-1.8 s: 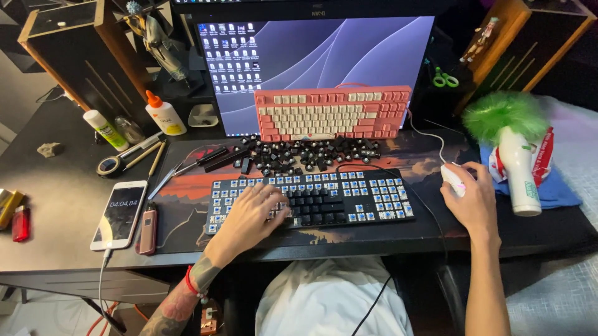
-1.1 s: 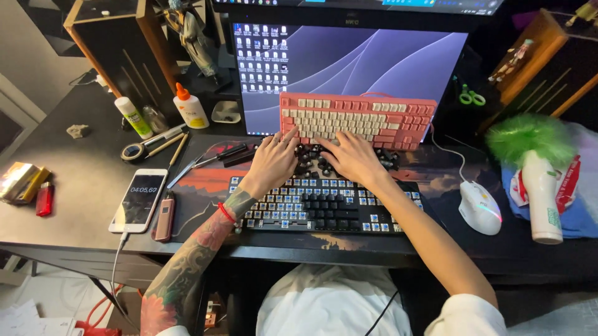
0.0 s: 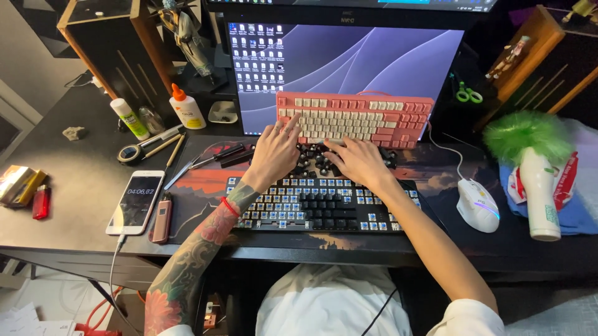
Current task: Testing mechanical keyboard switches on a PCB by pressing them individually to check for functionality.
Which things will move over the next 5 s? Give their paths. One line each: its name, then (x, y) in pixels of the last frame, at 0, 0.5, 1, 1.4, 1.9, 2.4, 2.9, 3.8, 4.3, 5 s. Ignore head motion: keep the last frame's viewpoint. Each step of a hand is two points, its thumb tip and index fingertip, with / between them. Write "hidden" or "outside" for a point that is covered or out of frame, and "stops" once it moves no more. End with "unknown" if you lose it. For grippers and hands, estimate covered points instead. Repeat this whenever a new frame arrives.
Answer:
left hand: (293, 147)/(300, 130) (291, 157)/(298, 140) (292, 158)/(298, 140) (295, 157)/(303, 140) (299, 160)/(307, 145) (300, 156)/(309, 144) (294, 155)/(301, 140) (297, 154)/(305, 141) (293, 154)/(301, 140) (314, 160)/(319, 152)
right hand: (325, 153)/(325, 144) (330, 145)/(325, 123) (337, 150)/(335, 136) (319, 144)/(318, 130) (337, 150)/(334, 140) (337, 151)/(337, 141) (352, 148)/(357, 135) (332, 151)/(331, 140) (357, 150)/(364, 132) (353, 155)/(358, 134)

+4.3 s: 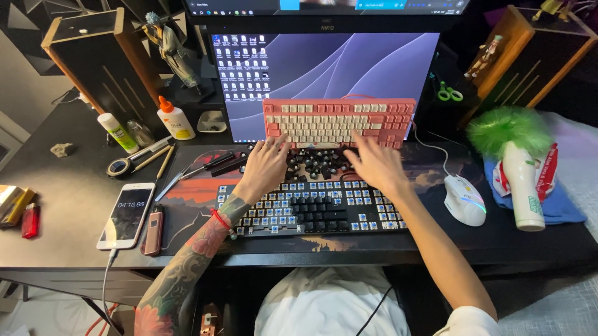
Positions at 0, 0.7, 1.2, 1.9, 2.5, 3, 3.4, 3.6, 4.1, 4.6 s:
left hand: (282, 160)/(289, 146) (303, 165)/(308, 156) (284, 160)/(300, 147) (278, 155)/(290, 141) (287, 161)/(296, 148) (304, 210)/(306, 198) (302, 225)/(305, 205) (289, 221)/(292, 200) (285, 222)/(287, 198) (287, 223)/(286, 205)
right hand: (344, 153)/(350, 135) (341, 158)/(345, 137) (332, 154)/(331, 130) (325, 158)/(323, 140) (318, 159)/(319, 146) (363, 154)/(370, 136) (317, 177)/(317, 172) (313, 177)/(313, 176) (289, 207)/(297, 198) (284, 207)/(298, 199)

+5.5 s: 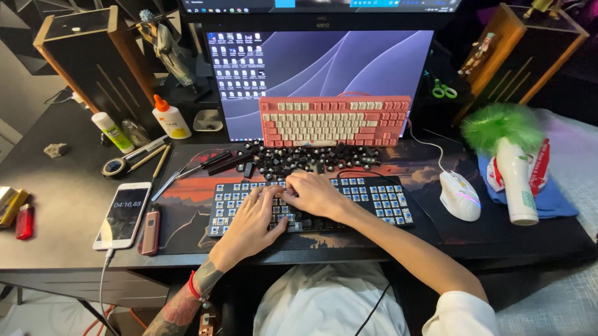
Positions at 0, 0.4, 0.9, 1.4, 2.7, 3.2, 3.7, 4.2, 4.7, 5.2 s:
left hand: (286, 221)/(282, 193) (293, 202)/(289, 195) (294, 202)/(287, 196) (289, 191)/(288, 185) (293, 146)/(288, 123) (292, 151)/(286, 129) stops
right hand: (281, 196)/(295, 195) (317, 169)/(316, 163) (335, 157)/(336, 153) (336, 160)/(336, 154) (323, 153)/(319, 137) (313, 153)/(313, 143) (329, 150)/(335, 136) (350, 142)/(368, 119) (341, 151)/(345, 130) (324, 156)/(321, 133)

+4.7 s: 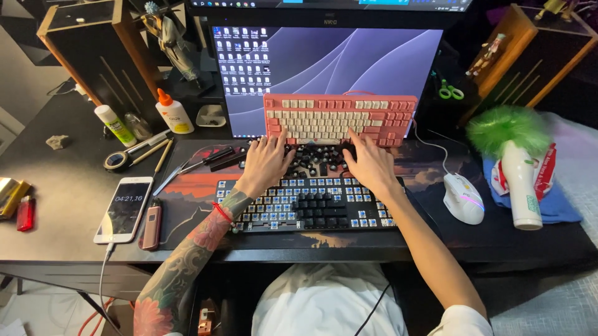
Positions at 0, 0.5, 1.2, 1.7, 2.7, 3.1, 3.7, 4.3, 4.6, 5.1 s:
right hand: (344, 151)/(349, 130) (328, 155)/(325, 132) (321, 156)/(323, 146) (316, 147)/(312, 124) (348, 147)/(367, 120) (342, 150)/(351, 121) (336, 153)/(347, 124) (351, 147)/(371, 118) (339, 152)/(346, 123) (329, 154)/(324, 136)

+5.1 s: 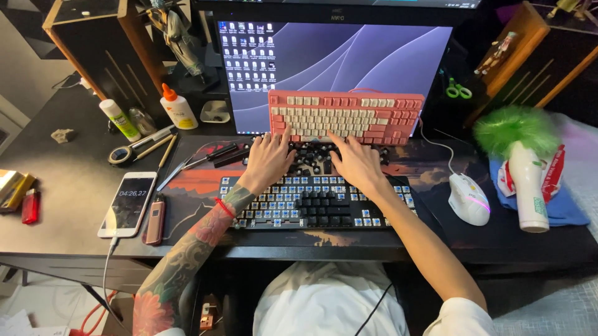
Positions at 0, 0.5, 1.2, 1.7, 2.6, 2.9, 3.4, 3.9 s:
left hand: (294, 151)/(289, 126) (293, 151)/(290, 127) (293, 150)/(291, 125) (292, 144)/(286, 117) (309, 209)/(310, 191) (296, 218)/(300, 192) (284, 224)/(284, 187) (295, 218)/(293, 200)
right hand: (333, 152)/(329, 134) (329, 154)/(322, 135) (328, 154)/(322, 136) (333, 155)/(328, 141) (333, 184)/(332, 179) (311, 200)/(317, 195) (317, 187)/(314, 191) (297, 190)/(304, 192)

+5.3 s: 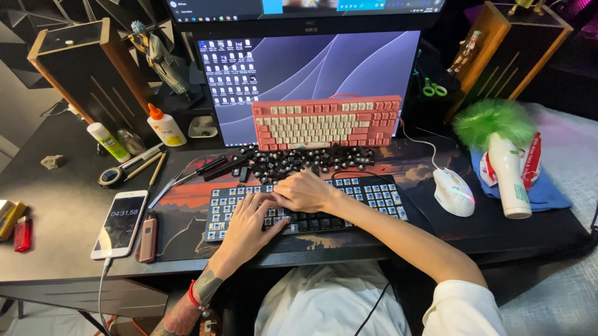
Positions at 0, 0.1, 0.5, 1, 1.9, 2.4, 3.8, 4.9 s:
left hand: (284, 219)/(277, 211) (285, 219)/(278, 210) (284, 220)/(279, 211) (284, 218)/(282, 205) (293, 217)/(288, 205) (297, 212)/(286, 201) (277, 160)/(281, 149) (306, 212)/(297, 197)
right hand: (274, 196)/(286, 198) (274, 196)/(286, 195) (286, 203)/(291, 197) (315, 162)/(314, 166) (338, 202)/(338, 201) (334, 205)/(333, 203) (327, 205)/(333, 202) (316, 203)/(318, 197)

